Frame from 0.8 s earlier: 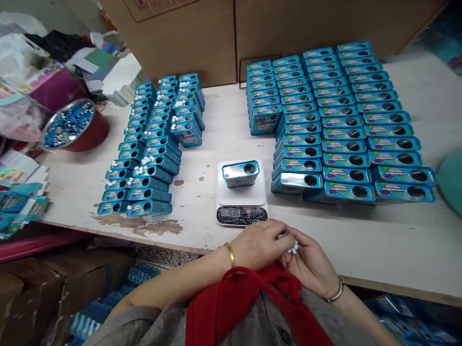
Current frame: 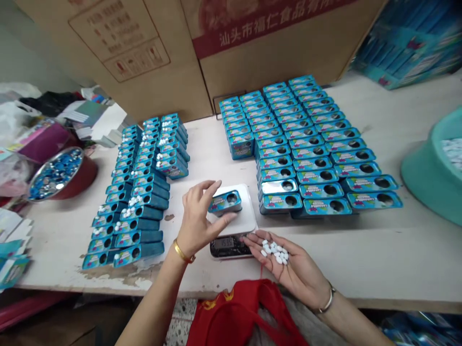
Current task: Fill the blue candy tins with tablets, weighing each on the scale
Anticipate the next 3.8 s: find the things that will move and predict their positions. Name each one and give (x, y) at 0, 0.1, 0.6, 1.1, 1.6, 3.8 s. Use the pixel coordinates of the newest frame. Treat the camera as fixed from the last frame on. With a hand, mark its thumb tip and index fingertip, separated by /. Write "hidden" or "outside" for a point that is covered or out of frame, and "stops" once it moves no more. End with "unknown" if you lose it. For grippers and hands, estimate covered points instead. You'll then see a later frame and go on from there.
blue candy tin: (224, 202) (225, 202) (239, 150) (243, 151) stops
blue candy tin: (170, 165) (170, 165) (170, 165) (167, 171) (226, 212) (241, 205)
handful of white tablets: (275, 252) (275, 252) (279, 244) (271, 256) (285, 269) (294, 266)
left hand: (232, 215)/(225, 191) (230, 209)/(227, 189) (244, 154)/(243, 142) (173, 173)/(172, 169) (232, 212)/(229, 209) (239, 219)/(240, 191)
right hand: (267, 236)/(257, 233) (268, 234)/(257, 233) (272, 228)/(263, 227) (262, 241)/(254, 238) (276, 250)/(264, 247) (282, 247)/(270, 245)

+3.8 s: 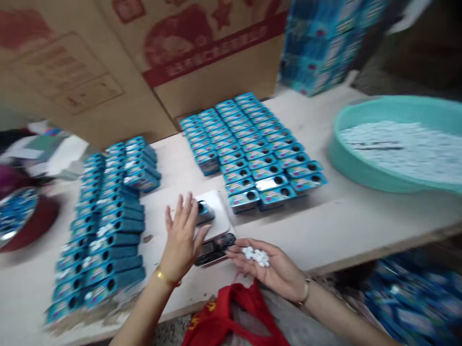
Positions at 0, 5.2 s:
handful of white tablets: (256, 256) (375, 344)
left hand: (203, 226)/(197, 200) (253, 329)/(255, 298)
right hand: (245, 241)/(235, 243) (356, 319)/(342, 323)

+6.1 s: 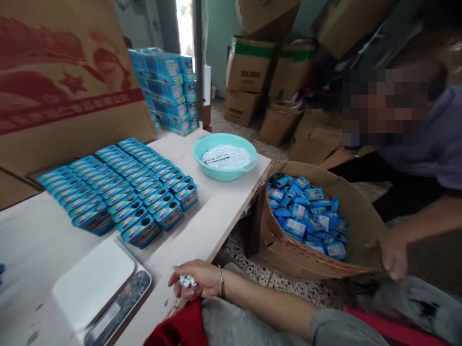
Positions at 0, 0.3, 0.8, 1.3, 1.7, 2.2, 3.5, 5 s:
blue candy tin: outside outside outside (62, 290) (47, 327) stops
handful of white tablets: (188, 281) (181, 277) (168, 289) (160, 286) (155, 292) (157, 305) (125, 312) (163, 285)
right hand: (170, 266)/(171, 283) (168, 260)/(168, 277) (155, 280)/(151, 291) (144, 279)/(141, 285) (136, 289)/(136, 290) (140, 302)/(140, 303) (118, 287)/(89, 309) (157, 279)/(145, 280)

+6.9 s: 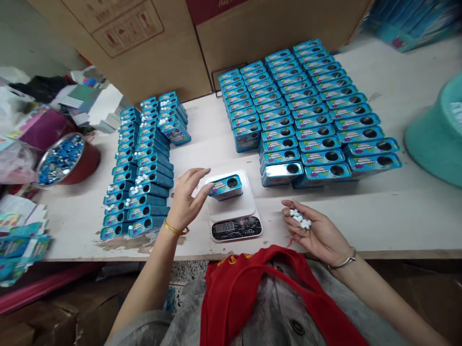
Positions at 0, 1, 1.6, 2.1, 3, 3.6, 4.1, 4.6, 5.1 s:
blue candy tin: (173, 130) (173, 130) (198, 155) (222, 189) (222, 189) (223, 187) (243, 150) (246, 155) (246, 155)
blue candy tin: (170, 121) (170, 121) (170, 121) (170, 121) (170, 121) (170, 121) (170, 121) (164, 115) (171, 137)
handful of white tablets: (300, 219) (290, 214) (287, 215) (285, 234) (282, 240) (274, 219) (282, 214) (276, 207) (260, 200)
left hand: (213, 185)/(213, 171) (219, 134)/(215, 114) (201, 159)/(197, 160) (270, 224)/(266, 212) (273, 235)/(273, 234) (228, 192)/(225, 176) (241, 156)/(241, 142) (179, 120)/(176, 110) (176, 135)/(174, 135)
right hand: (292, 204)/(286, 201) (277, 208)/(276, 199) (278, 204)/(273, 203) (278, 216)/(270, 217) (270, 221)/(264, 216) (267, 205)/(254, 202) (274, 199)/(265, 198) (266, 198)/(261, 193) (253, 190)/(250, 187)

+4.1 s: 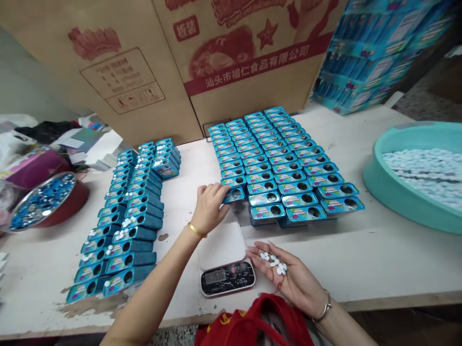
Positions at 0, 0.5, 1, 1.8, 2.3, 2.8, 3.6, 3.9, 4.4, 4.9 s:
blue candy tin: (165, 165) (163, 163) (168, 181) (186, 246) (186, 246) (181, 252) (175, 255) (175, 255) (175, 255) (180, 251)
handful of white tablets: (274, 262) (268, 254) (252, 245) (266, 292) (273, 318) (242, 297) (187, 279) (228, 280) (256, 280) (227, 283)
left hand: (231, 201)/(230, 188) (175, 166)/(173, 158) (171, 181)/(170, 180) (252, 303)/(254, 288) (266, 320)/(263, 312) (187, 281)/(185, 261) (176, 275)/(180, 271) (132, 266)/(136, 261) (156, 264)/(159, 254) (190, 267)/(187, 242)
right hand: (265, 245)/(257, 244) (258, 243)/(253, 237) (245, 234)/(242, 230) (254, 263)/(240, 263) (254, 288)/(249, 289) (232, 280)/(223, 280) (181, 265)/(173, 266) (220, 268)/(212, 268) (248, 271)/(238, 262) (216, 266)/(210, 266)

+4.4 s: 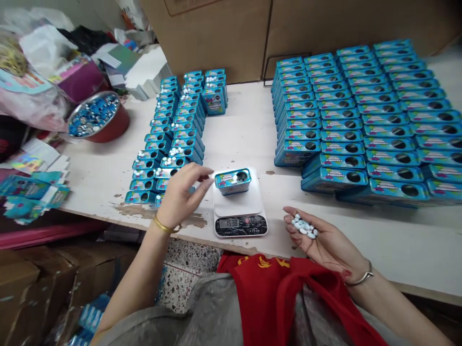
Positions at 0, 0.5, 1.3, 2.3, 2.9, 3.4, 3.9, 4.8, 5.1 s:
blue candy tin: (233, 180) (235, 180) (234, 180) (234, 180) (235, 179) (291, 156) stops
blue candy tin: (214, 98) (214, 98) (214, 98) (214, 98) (214, 98) (214, 98) (210, 85) (233, 181) (233, 181)
handful of white tablets: (305, 227) (286, 218) (303, 220) (302, 230) (306, 229) (306, 221) (307, 211) (310, 237) (323, 257)
left hand: (214, 183)/(215, 176) (241, 198)/(244, 174) (221, 182)/(222, 165) (222, 178)/(224, 161) (233, 188)/(234, 165) (297, 165)/(302, 148) (219, 91)/(217, 83) (298, 227)/(295, 211) (312, 252)/(310, 244)
right hand: (296, 218)/(286, 208) (276, 201)/(265, 201) (292, 202)/(281, 204) (294, 220)/(283, 213) (296, 215)/(287, 216) (299, 205)/(288, 211) (301, 195)/(289, 201) (305, 217)/(292, 219) (308, 230)/(303, 236)

